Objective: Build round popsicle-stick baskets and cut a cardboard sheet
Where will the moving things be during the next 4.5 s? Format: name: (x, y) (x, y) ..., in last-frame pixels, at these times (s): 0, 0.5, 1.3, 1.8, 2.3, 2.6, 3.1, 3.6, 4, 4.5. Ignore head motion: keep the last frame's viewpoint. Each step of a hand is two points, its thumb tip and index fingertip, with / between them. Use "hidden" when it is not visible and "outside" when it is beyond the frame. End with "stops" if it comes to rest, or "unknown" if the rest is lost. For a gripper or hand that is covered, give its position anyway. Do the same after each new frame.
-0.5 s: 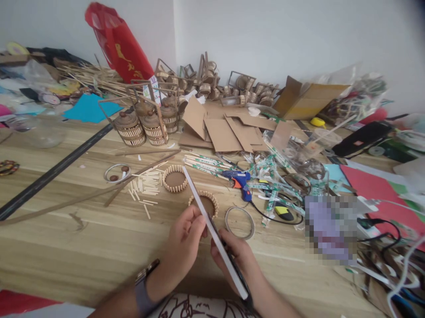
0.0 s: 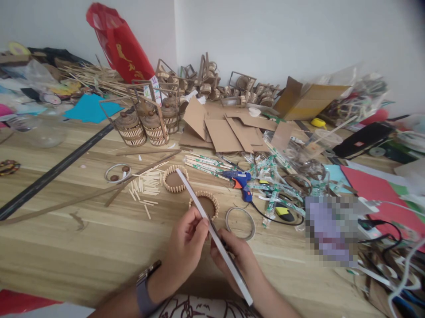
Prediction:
brown adhesive paper strip: (214, 234) (218, 241) (214, 239) (217, 242) (219, 243) (221, 244) (220, 246) (223, 246) (223, 246) (228, 248)

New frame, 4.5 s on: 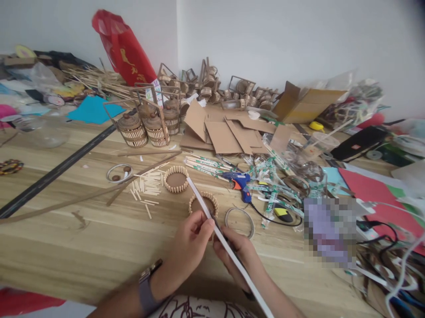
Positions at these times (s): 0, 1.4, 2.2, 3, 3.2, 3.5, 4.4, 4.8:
black-handled scissors: (230, 247) (228, 247) (229, 249) (227, 245) (225, 244) (227, 245) (233, 248) (273, 239)
brown adhesive paper strip: (227, 246) (228, 252) (228, 255) (236, 259) (235, 262) (236, 261) (238, 269) (247, 258)
left hand: (210, 218)/(205, 232) (203, 210)/(200, 225) (207, 216)/(204, 230) (203, 211)/(199, 225) (205, 213)/(200, 227) (207, 214)/(202, 228) (215, 221)/(208, 237) (213, 216)/(208, 227)
right hand: (212, 244)/(215, 251) (211, 246)/(217, 253) (210, 246)/(215, 251) (211, 247)/(217, 254) (211, 249)/(216, 251) (212, 245)/(217, 251) (214, 238)/(220, 247) (272, 243)/(264, 229)

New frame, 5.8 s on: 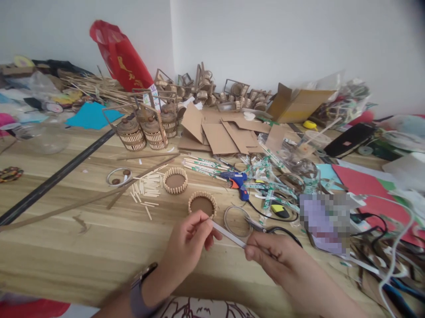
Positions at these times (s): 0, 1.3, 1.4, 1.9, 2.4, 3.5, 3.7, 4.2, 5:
brown adhesive paper strip: (236, 239) (222, 225) (221, 225) (217, 232) (218, 231) (218, 229) (218, 230) (219, 232) (220, 233)
left hand: (212, 220)/(214, 238) (209, 222)/(213, 227) (215, 227)/(216, 229) (214, 231)/(213, 234) (217, 230)/(212, 232) (214, 231)/(215, 238) (214, 230)/(215, 236) (214, 230)/(215, 239) (213, 233)/(215, 241)
right hand: (243, 244)/(259, 267) (227, 223)/(229, 236) (225, 223)/(228, 236) (220, 227)/(220, 241) (221, 225)/(220, 236) (221, 225)/(216, 231) (222, 224)/(216, 230) (225, 224)/(218, 231) (225, 227)/(218, 233)

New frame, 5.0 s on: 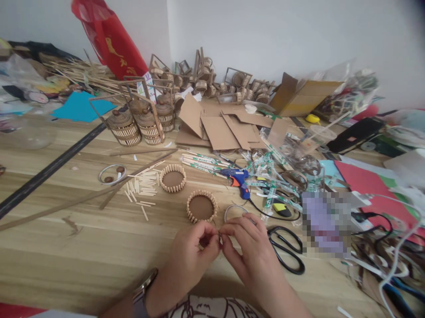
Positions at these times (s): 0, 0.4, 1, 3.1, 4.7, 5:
brown adhesive paper strip: (220, 237) (222, 240) (213, 219) (205, 274) (308, 299) (315, 296)
left hand: (214, 237)/(216, 245) (215, 239)/(218, 246) (204, 216)/(202, 221) (185, 279)/(177, 283) (206, 209)/(210, 214) (216, 222)/(219, 236)
right hand: (226, 232)/(219, 238) (226, 231)/(223, 243) (266, 218)/(261, 228) unknown

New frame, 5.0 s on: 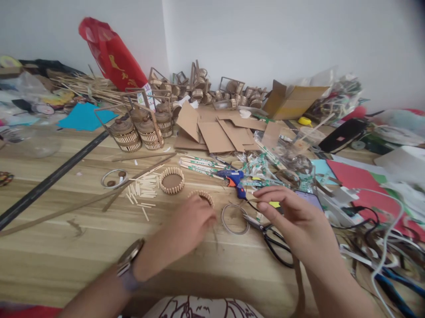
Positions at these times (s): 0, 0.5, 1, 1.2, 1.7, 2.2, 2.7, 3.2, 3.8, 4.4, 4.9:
brown adhesive paper strip: (297, 274) (196, 240) (255, 242) (254, 234) (202, 217) (201, 215) (201, 216) (202, 218) (200, 220) (199, 222) (200, 223)
round popsicle-stick basket: (204, 201) (204, 201) (197, 208) (200, 206) (188, 196) (189, 195) (190, 196) (192, 197) (193, 200) stops
left hand: (213, 218)/(216, 231) (175, 224)/(176, 234) (189, 208)/(184, 192) (200, 206)/(190, 189) (178, 205)/(178, 185) (190, 217)/(177, 186) (193, 214)/(178, 187) (191, 208)/(180, 187) (187, 205)/(181, 188) (184, 202)/(182, 189) (185, 206)/(181, 191)
right hand: (257, 203)/(257, 205) (203, 237)/(202, 243) (220, 215)/(221, 218) (230, 214)/(231, 217) (209, 219)/(213, 229) (208, 217)/(213, 228) (206, 217)/(213, 229) (207, 218)/(213, 231) (205, 219)/(214, 231) (202, 221)/(212, 231) (204, 221)/(208, 228)

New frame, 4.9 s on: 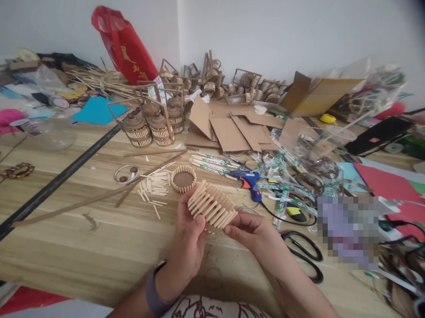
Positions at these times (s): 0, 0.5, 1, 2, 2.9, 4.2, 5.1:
brown adhesive paper strip: (216, 230) (218, 226) (219, 222) (237, 222) (251, 235) (195, 269) (241, 230)
round popsicle-stick basket: (212, 207) (208, 204) (202, 200) (210, 209) (218, 205) (219, 243) (187, 192)
left hand: (202, 211)/(195, 192) (197, 208)/(191, 191) (185, 201)/(181, 185) (190, 202)/(201, 200) (195, 203)/(194, 194) (214, 254)/(180, 239) (188, 209)/(170, 185)
right hand: (220, 227)/(224, 234) (224, 229)/(217, 226) (234, 230)/(231, 224) (230, 217)/(228, 223) (233, 224)/(232, 230) (238, 249)/(223, 234) (277, 259)/(287, 258)

